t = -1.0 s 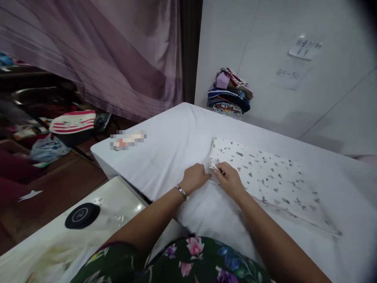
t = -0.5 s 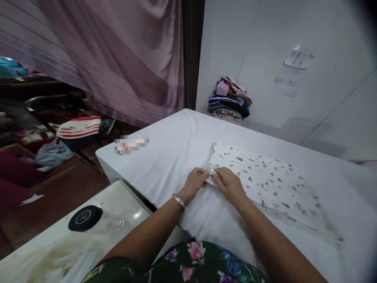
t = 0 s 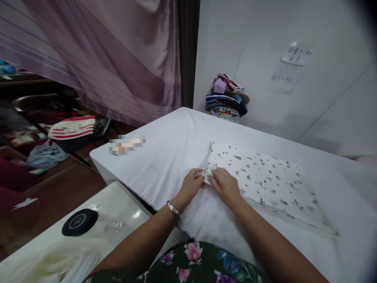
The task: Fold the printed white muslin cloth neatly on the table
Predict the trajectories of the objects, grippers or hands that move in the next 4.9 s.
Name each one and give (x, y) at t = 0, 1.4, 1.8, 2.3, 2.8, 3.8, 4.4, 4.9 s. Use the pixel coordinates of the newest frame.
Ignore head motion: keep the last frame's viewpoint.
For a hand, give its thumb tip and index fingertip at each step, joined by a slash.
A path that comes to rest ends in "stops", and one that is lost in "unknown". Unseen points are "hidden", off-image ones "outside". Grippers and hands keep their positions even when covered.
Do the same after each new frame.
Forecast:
printed white muslin cloth: (264, 181) (242, 172) (250, 172) (245, 181) (244, 180) (236, 175) (235, 168) (234, 166)
right hand: (212, 178)/(210, 176) (332, 218)/(333, 226) (330, 219)/(332, 224) (312, 228)/(314, 211) (232, 160)/(233, 151) (221, 139)/(222, 138) (227, 149)/(229, 142) (241, 156)/(245, 151)

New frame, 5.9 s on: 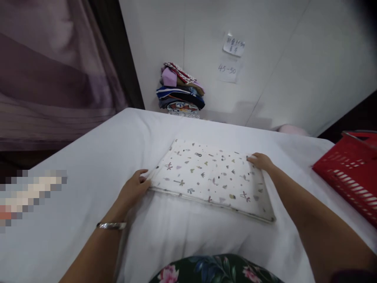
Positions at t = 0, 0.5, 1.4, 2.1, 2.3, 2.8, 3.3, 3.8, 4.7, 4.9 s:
printed white muslin cloth: (213, 175) (208, 173) (215, 180) (213, 180) (214, 182) (210, 175) (210, 175) (228, 178) (240, 180) (237, 179)
left hand: (149, 181)/(148, 172) (149, 183)/(148, 172) (185, 195)/(187, 195) (182, 198)/(186, 197) (182, 200)/(185, 197) (165, 169)/(158, 165) (167, 163)/(167, 167) unknown
right hand: (247, 158)/(250, 156) (220, 186)/(216, 177) (217, 205)/(211, 201) (215, 208)/(210, 202) (208, 216)/(200, 200) (210, 180)/(213, 168) (208, 179)/(210, 168) (232, 164)/(225, 159) (254, 169)/(252, 170) (250, 164)/(249, 163)

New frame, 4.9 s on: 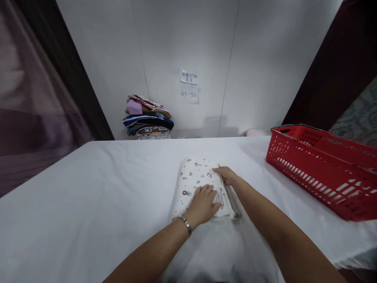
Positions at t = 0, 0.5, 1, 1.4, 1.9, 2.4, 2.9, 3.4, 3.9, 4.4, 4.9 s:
left hand: (220, 205)/(219, 195) (230, 209)/(227, 199) (232, 213)/(230, 203) (235, 217)/(235, 205) (233, 212)/(232, 210) (233, 209)/(232, 211) (232, 209)/(229, 214) (231, 213)/(233, 213) (230, 212)/(229, 215) (229, 207)/(229, 215) (234, 212)/(230, 215)
right hand: (212, 171)/(212, 171) (217, 169)/(223, 163) (223, 183)/(225, 172) (227, 187)/(230, 174) (239, 203)/(238, 190) (237, 214)/(242, 223) (235, 213)/(237, 225) (235, 212)/(237, 224) (236, 211)/(236, 222) stops

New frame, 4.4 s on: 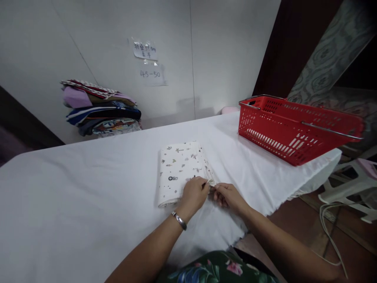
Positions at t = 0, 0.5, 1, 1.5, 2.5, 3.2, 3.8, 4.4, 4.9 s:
left hand: (207, 184)/(208, 191) (211, 186)/(209, 190) (209, 183)/(208, 189) (210, 188)/(208, 190) (212, 189)/(213, 190) (208, 191)/(214, 188) (170, 203)/(174, 194) (166, 206)/(168, 192) (161, 208)/(167, 191)
right hand: (215, 186)/(212, 192) (215, 185)/(214, 192) (215, 186)/(215, 194) (215, 186)/(215, 195) (214, 181)/(214, 192) (214, 181)/(216, 188) stops

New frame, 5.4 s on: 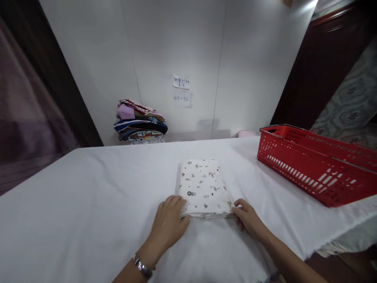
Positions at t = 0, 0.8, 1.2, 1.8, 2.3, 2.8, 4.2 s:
left hand: (185, 213)/(189, 202) (234, 218)/(226, 195) (233, 218)/(225, 194) (232, 218)/(225, 195) (232, 219)/(226, 195) (233, 219)/(226, 196) (220, 184)/(220, 188)
right hand: (233, 208)/(234, 208) (226, 177)/(224, 177) (218, 172)/(219, 174) (218, 172)/(217, 173) (217, 172)/(219, 173) (218, 172)/(219, 173) (224, 181)/(228, 185)

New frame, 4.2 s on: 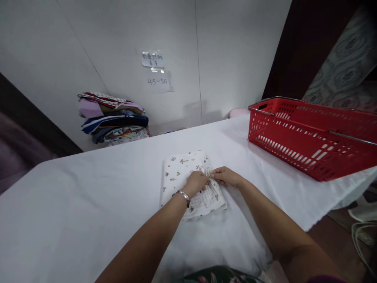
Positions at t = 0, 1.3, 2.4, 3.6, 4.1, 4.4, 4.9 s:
printed white muslin cloth: (191, 183) (190, 184) (191, 187) (191, 189) (192, 190) (186, 185) (179, 187)
left hand: (208, 179)/(208, 183) (207, 181)/(208, 182) (187, 170)/(188, 167) (171, 164)/(165, 159) (171, 159)/(166, 161) (168, 151)/(165, 149) (164, 175)/(159, 172)
right hand: (211, 177)/(215, 180) (216, 188)/(217, 188) (212, 180)/(216, 181) (207, 159)/(206, 161) (198, 155)/(201, 148) (197, 156)/(197, 154) (190, 158)/(190, 155)

